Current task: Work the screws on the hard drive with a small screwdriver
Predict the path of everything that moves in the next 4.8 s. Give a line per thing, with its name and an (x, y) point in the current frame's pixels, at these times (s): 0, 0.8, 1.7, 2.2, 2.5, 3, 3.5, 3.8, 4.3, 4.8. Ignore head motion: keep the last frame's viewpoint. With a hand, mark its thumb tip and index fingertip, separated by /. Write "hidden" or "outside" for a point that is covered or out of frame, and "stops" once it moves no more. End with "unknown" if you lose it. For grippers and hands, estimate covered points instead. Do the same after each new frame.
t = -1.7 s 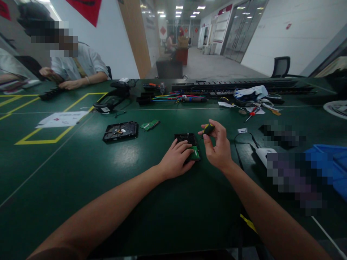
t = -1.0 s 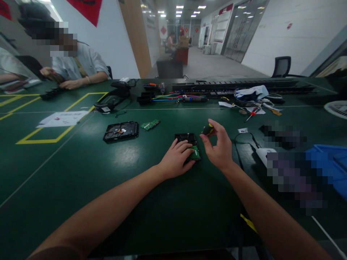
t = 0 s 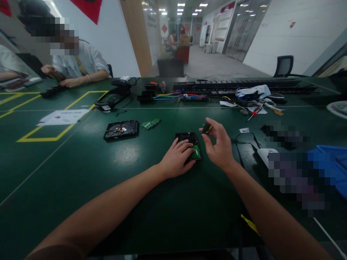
right hand: (205, 135)/(207, 118) (204, 136)/(211, 116) (203, 134)/(211, 119) stops

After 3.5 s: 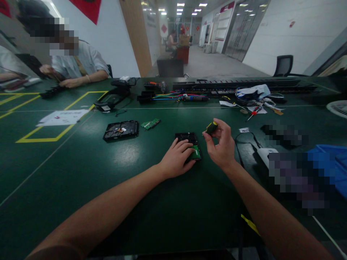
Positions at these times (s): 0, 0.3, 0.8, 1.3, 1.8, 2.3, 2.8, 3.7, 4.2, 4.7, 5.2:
right hand: (206, 135)/(214, 119) (205, 135)/(214, 119) (206, 135)/(214, 119) (204, 135)/(211, 119) (202, 133)/(212, 117) (203, 134)/(207, 117) (204, 136)/(206, 120) (205, 134)/(207, 117) (200, 136)/(209, 121) (205, 136)/(206, 118) (203, 135)/(210, 118)

